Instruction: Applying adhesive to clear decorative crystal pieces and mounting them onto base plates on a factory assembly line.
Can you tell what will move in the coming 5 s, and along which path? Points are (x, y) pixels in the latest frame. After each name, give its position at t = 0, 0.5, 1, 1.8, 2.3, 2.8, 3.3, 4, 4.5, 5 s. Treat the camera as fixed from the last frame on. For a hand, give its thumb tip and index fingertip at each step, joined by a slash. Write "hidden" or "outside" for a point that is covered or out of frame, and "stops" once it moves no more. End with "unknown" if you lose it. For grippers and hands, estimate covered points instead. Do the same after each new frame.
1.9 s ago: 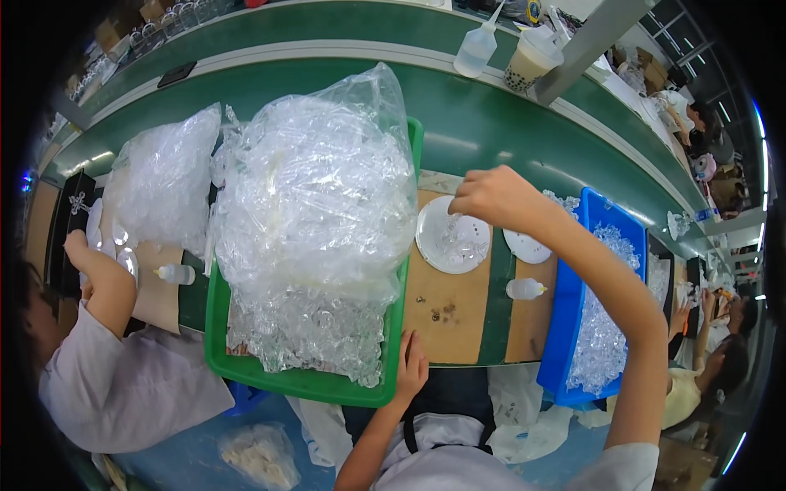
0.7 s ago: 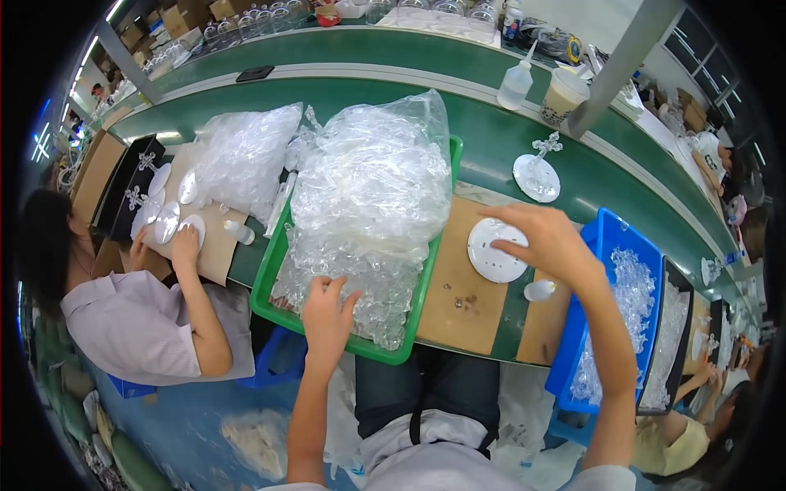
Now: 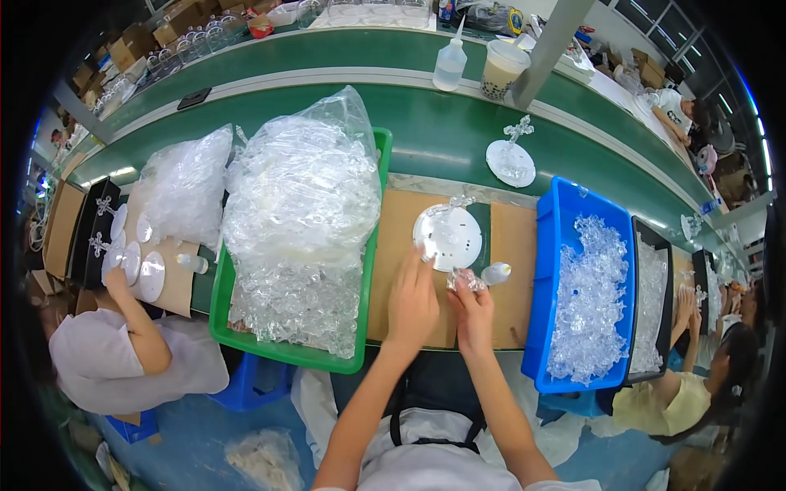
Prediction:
white round base plate with crystal cross: (447, 237) (416, 263) (416, 259) (414, 265) stops
clear crystal ornament piece: (465, 280) (438, 282) (412, 278) (403, 277) stops
clear bluish crystal piece: hidden hidden hidden hidden (557, 224) (578, 231) (443, 315) (427, 281) stops
small glue bottle with yellow tip: (495, 274) (495, 274) (495, 274) (495, 274) (495, 274) (495, 274) (495, 274) (495, 274) (495, 274) (462, 319)
left hand: (427, 281)/(428, 266) (405, 319)/(404, 299) (409, 325)/(407, 299) (418, 322)/(411, 291) (416, 320)/(409, 293) (416, 321)/(410, 295) (432, 324)/(431, 307) (420, 304)/(416, 284) (415, 302)/(413, 285) (411, 301)/(410, 283)
right hand: (454, 286)/(457, 273) (433, 284)/(435, 279) (409, 286)/(421, 281) (466, 291)/(467, 280) (560, 232)/(560, 214) (571, 244)/(577, 231) (443, 312)/(447, 300) (429, 280)/(431, 275) (484, 297)/(506, 287) (454, 328)/(461, 307)

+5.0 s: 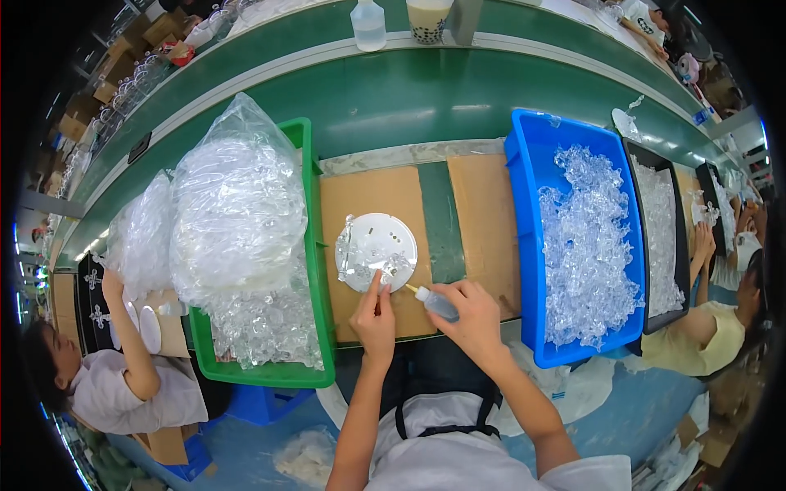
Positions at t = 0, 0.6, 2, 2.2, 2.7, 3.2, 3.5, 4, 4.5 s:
small glue bottle with yellow tip: (436, 303) (424, 302) (427, 308) (421, 313) (399, 313) (396, 312) (392, 313) (413, 316) (433, 304)
left hand: (385, 289)/(378, 272) (384, 290)/(377, 272) (387, 290)/(380, 272) (367, 299)/(361, 284) (368, 278)/(354, 261) (367, 280)/(353, 263) (370, 280)/(356, 263) (373, 282)/(359, 265) (391, 307)/(382, 288)
right hand: (436, 311)/(437, 287) (427, 310)/(424, 288) (424, 316)/(430, 293) (415, 322)/(424, 299) (396, 321)/(404, 299) (390, 321)/(399, 301) (388, 321)/(396, 300) (411, 325)/(420, 302) (429, 311)/(438, 289)

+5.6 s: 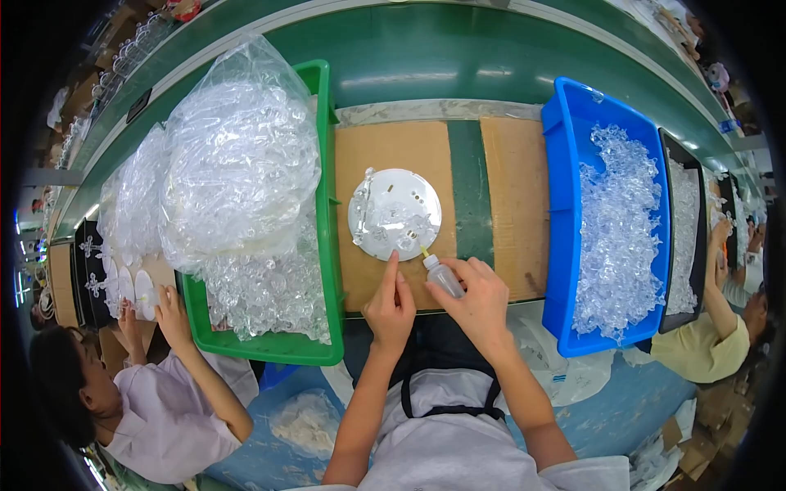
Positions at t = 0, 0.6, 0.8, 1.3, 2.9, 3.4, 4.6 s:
white round base plate with crystal cross: (394, 214) (394, 214) (394, 214) (411, 104) (657, 54) stops
small glue bottle with yellow tip: (443, 277) (513, 211) (513, 211) (513, 211) (513, 211) (513, 211) (528, 175)
left hand: (396, 274)/(392, 252) (391, 277)/(386, 258) (391, 275)/(386, 255) (386, 278)/(382, 261) (382, 274)/(381, 254) (390, 279)/(389, 257) (382, 359)/(365, 340)
right hand: (436, 283)/(448, 263) (497, 255)/(528, 224) (451, 251)/(438, 210) (412, 64)/(419, 61) (598, 198)/(603, 148) (568, 231)/(588, 176) (510, 177)/(544, 158)

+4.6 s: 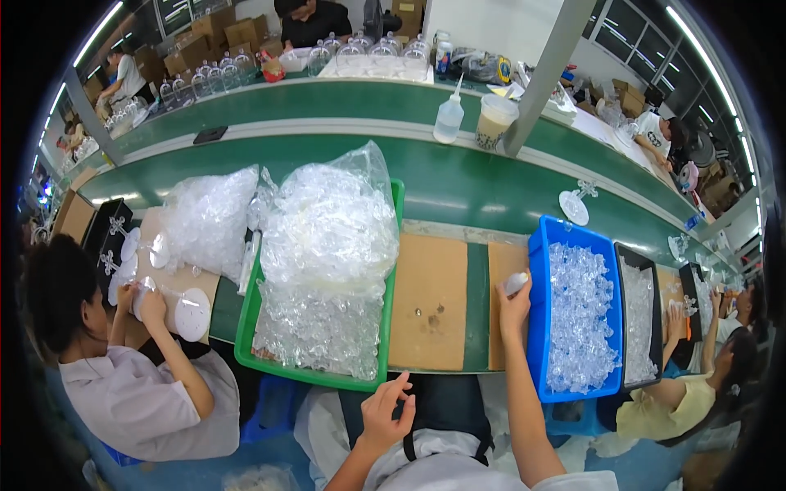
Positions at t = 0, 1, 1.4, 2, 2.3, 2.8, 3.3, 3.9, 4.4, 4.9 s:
plastic cup of bubble tea: (494, 122) (490, 121) (499, 122) (528, 135) (498, 231) (408, 397) (413, 400) (423, 400) (425, 402) (438, 401)
left hand: (408, 396)/(404, 373) (329, 371)/(300, 362) (334, 372)/(309, 362) (349, 366)/(322, 351) (346, 361)/(318, 341) (339, 356)/(312, 339) stops
right hand: (501, 286)/(526, 272) (466, 134)/(509, 139) (480, 127)/(515, 128) (520, 152)/(547, 139) (486, 271)/(489, 221) (415, 402)/(416, 339) (424, 408)/(441, 355) (434, 393)/(441, 355) (436, 398)/(451, 357) (444, 402)/(466, 358)

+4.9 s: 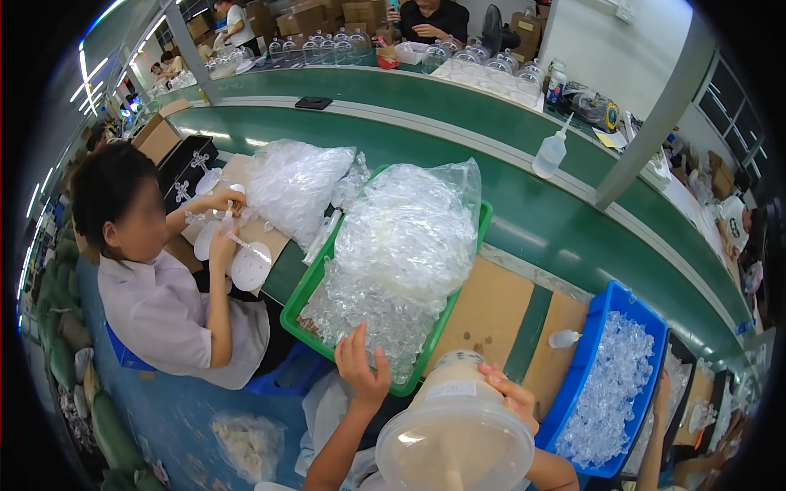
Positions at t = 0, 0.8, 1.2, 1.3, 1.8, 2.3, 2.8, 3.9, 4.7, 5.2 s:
plastic cup of bubble tea: (456, 430) (501, 428) (576, 442) (584, 444) (597, 459) (618, 469) (621, 486) (568, 443) (581, 469) (615, 470)
left hand: (378, 350)/(363, 325) (368, 348)/(356, 324) (359, 344)/(350, 321) (357, 343)/(348, 320) (351, 337)/(344, 316) (342, 326)/(334, 308) (350, 329)/(344, 313) stops
right hand: (459, 431)/(497, 400) (490, 433)/(539, 413) (552, 443)/(596, 441) (559, 445)/(601, 445) (566, 457)/(607, 460) (579, 472)/(620, 473) (582, 483)/(624, 483) (530, 445)/(593, 429) (559, 473)/(588, 453) (570, 471)/(610, 479)

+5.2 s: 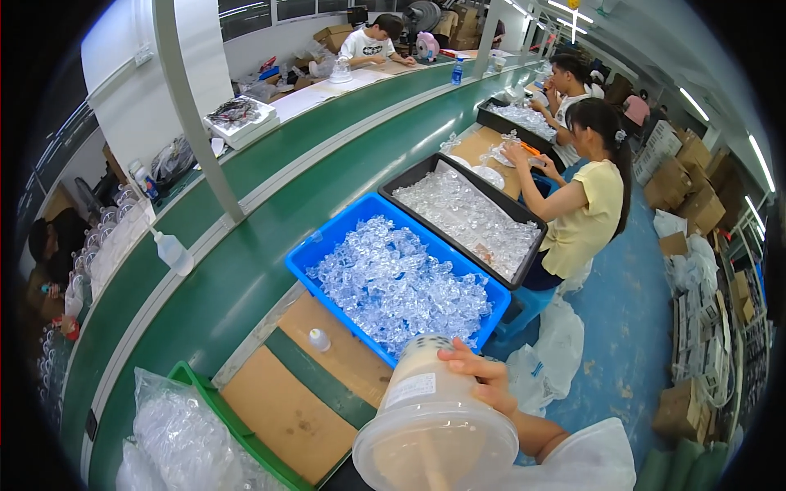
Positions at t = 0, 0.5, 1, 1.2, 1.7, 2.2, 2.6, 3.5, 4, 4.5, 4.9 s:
plastic cup of bubble tea: (434, 421) (425, 420) (397, 424) (385, 433) (317, 412) (205, 211) (212, 206) (202, 212) stops
left hand: outside outside outside outside outside outside outside outside outside (435, 452)/(433, 436) (428, 445)/(424, 433)
right hand: (438, 423)/(466, 395) (434, 423)/(458, 392) (411, 425)/(420, 393) (403, 427)/(408, 397) (338, 432)/(308, 360) (199, 233)/(214, 192) (204, 225)/(223, 189) (558, 298)/(556, 283) (486, 426)/(509, 414) (520, 417)/(536, 412) (527, 406)/(531, 407)

